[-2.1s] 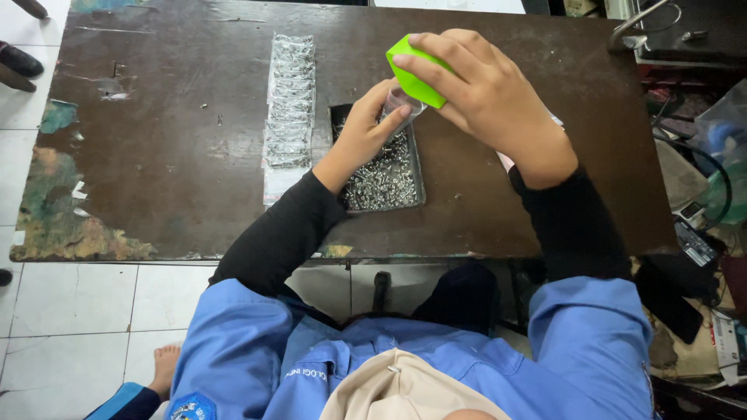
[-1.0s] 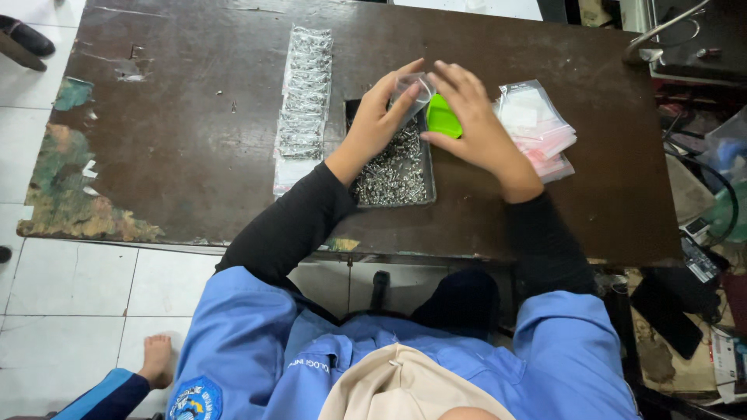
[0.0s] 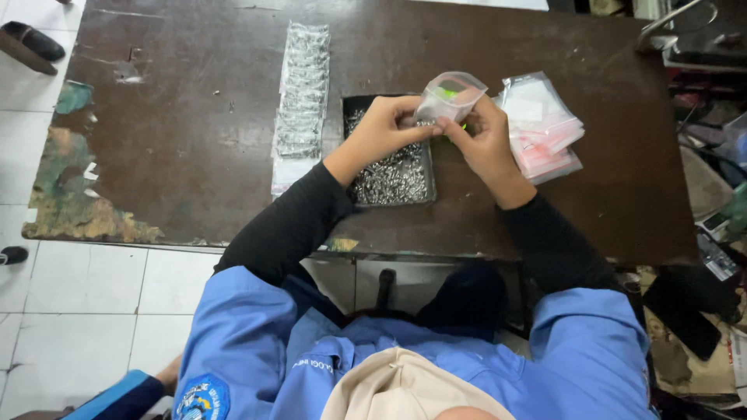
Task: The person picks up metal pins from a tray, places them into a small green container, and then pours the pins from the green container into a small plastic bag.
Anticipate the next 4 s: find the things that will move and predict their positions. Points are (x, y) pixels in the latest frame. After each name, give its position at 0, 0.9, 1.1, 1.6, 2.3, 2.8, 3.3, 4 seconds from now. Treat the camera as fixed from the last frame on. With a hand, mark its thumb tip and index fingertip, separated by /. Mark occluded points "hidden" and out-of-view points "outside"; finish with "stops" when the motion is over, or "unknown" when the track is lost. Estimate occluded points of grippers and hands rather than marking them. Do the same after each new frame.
left hand: (439, 135)/(439, 112) (429, 107)/(434, 102) (429, 105)/(432, 91) (432, 116)/(428, 96) (430, 117)/(421, 108) (429, 124)/(418, 113) (429, 125)/(414, 114) (426, 117)/(419, 110)
right hand: (439, 114)/(449, 101) (452, 109)/(463, 115) (442, 115)/(452, 98) (430, 117)/(443, 97) (426, 125)/(441, 101) (425, 125)/(433, 105) (429, 121)/(438, 104) (431, 119)/(444, 104)

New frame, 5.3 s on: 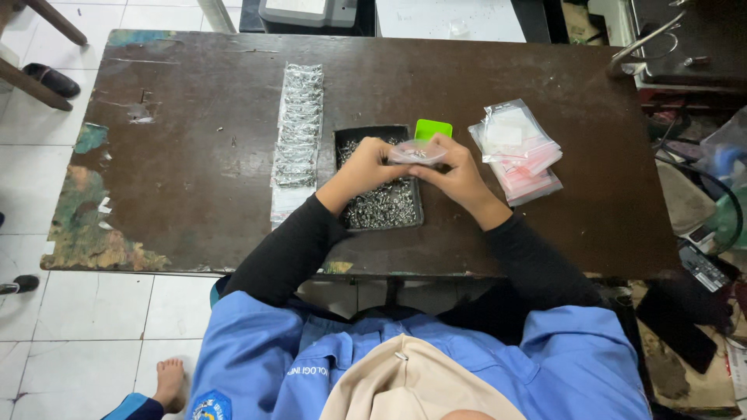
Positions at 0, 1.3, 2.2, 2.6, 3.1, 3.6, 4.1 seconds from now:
small clear zip bag with pins: (417, 154) (434, 147) (433, 182) (428, 189) (418, 161) (416, 144) (409, 147)
left hand: (414, 171)/(406, 172) (417, 159)/(419, 149) (422, 191)/(427, 183) (417, 186)/(418, 185) (421, 172)/(413, 182) (419, 167)/(409, 177) (410, 145)/(407, 131)
right hand: (406, 170)/(414, 160) (441, 141)/(444, 139) (409, 186)/(408, 164) (409, 191)/(405, 160) (406, 155)/(407, 146) (421, 133)/(420, 128) (416, 139)/(417, 131)

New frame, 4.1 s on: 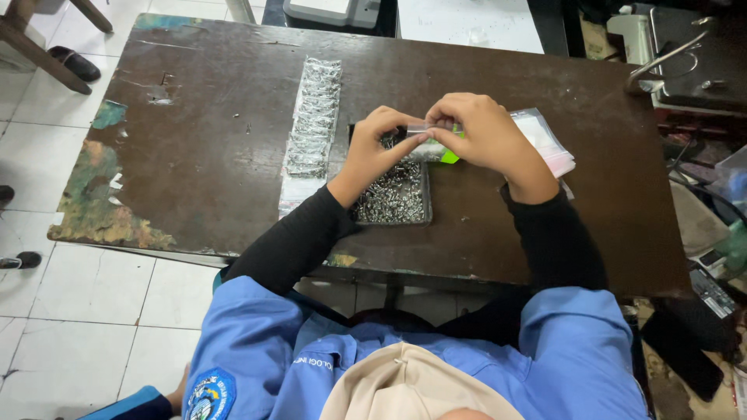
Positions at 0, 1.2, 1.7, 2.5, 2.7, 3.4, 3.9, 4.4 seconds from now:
small clear zip bag with pins: (425, 142) (423, 130) (419, 132) (427, 125) (429, 124) (424, 122) (430, 134) (431, 119)
left hand: (427, 140)/(425, 126) (425, 133)/(424, 134) (426, 137)/(424, 137) (419, 133)/(425, 133) (412, 126)/(421, 132) (429, 163)/(442, 139) (420, 161)/(431, 161) (423, 147)/(431, 134)
right hand: (433, 135)/(433, 127) (445, 134)/(447, 130) (438, 133)/(442, 132) (446, 132)/(447, 128) (450, 124)/(453, 124) (438, 112)/(439, 110) (399, 135)/(389, 128) (408, 125)/(388, 126)

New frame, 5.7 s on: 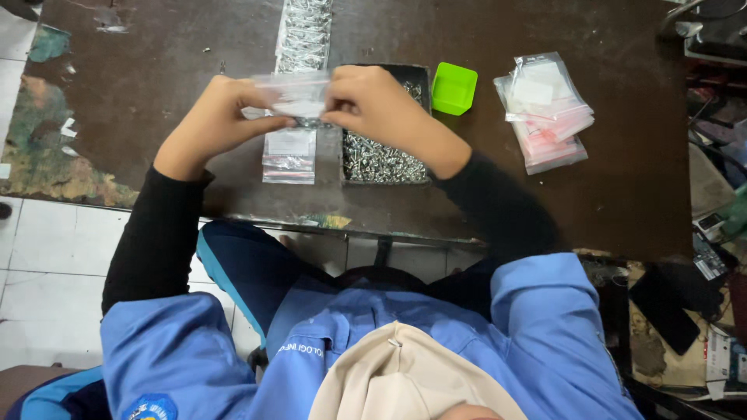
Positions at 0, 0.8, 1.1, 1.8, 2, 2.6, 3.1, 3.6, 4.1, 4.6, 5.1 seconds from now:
small clear zip bag with pins: (292, 98) (286, 148) (293, 152) stops
handful of metal pins: hidden hidden hidden hidden hidden hidden hidden (408, 104) (396, 135) stops
left hand: (294, 129)/(294, 120) (254, 143)/(266, 142) (255, 135)/(281, 111) (325, 138)/(329, 99) (327, 138)/(329, 99) (315, 142)/(331, 104) (323, 129)/(329, 98) (340, 106)/(337, 71) (380, 101)/(389, 99) (372, 111)/(376, 115) (379, 106)/(395, 81)
right hand: (324, 121)/(332, 115) (310, 173)/(318, 148) (340, 110)/(341, 93) (440, 114)/(441, 47) (452, 130)/(445, 56) (376, 178)/(355, 139) (388, 158)/(373, 151) (409, 114)/(396, 113) (403, 125)/(388, 124) (400, 115)/(388, 124) (477, 49)/(484, 52)

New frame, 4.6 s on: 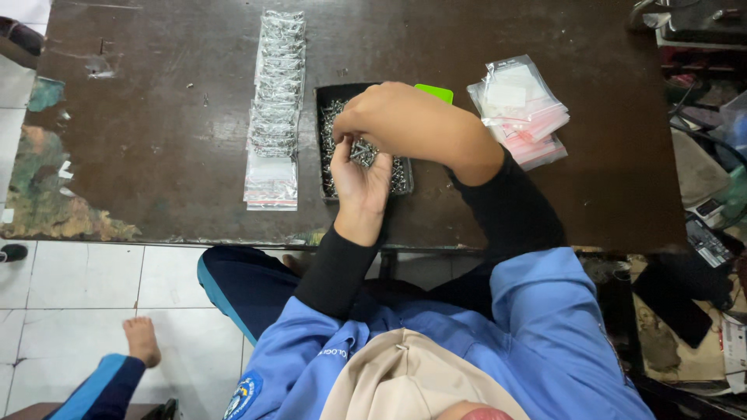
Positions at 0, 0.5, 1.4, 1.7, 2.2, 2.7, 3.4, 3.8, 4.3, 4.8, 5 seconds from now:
left hand: (344, 130)/(349, 133) (349, 125)/(362, 100) (348, 128)/(357, 98) (342, 119)/(355, 111) (343, 127)/(351, 99) (327, 133)/(333, 100) (336, 121)/(336, 117) (326, 138)/(327, 105) (332, 128)/(342, 111) (336, 122)/(349, 115) (337, 129)/(344, 117)
right hand: (366, 133)/(355, 142) (437, 63)/(444, 65) (396, 92)/(387, 82) (373, 147)/(364, 135) (388, 105)/(394, 100) (369, 110)/(364, 97) (354, 152)/(345, 141) (370, 105)/(359, 98) (368, 156)/(370, 148) (371, 158)/(369, 151) (366, 151)/(362, 149)

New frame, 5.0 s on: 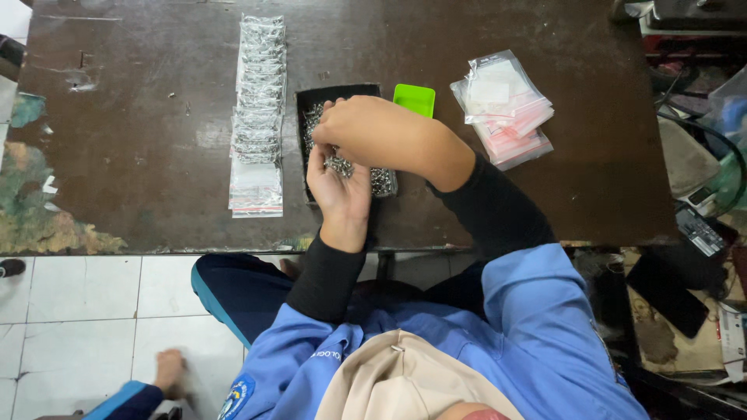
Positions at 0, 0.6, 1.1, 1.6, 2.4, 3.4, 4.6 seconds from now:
left hand: (317, 133)/(324, 120) (320, 135)/(326, 105) (309, 119)/(315, 143) (319, 133)/(326, 116) (315, 135)/(323, 105) (321, 134)/(330, 106) (322, 140)/(330, 129)
right hand: (348, 154)/(343, 152) (421, 78)/(416, 82) (338, 164)/(332, 155) (344, 149)/(339, 150) (348, 170)/(333, 158) (406, 100)/(402, 90) (366, 138)/(340, 149)

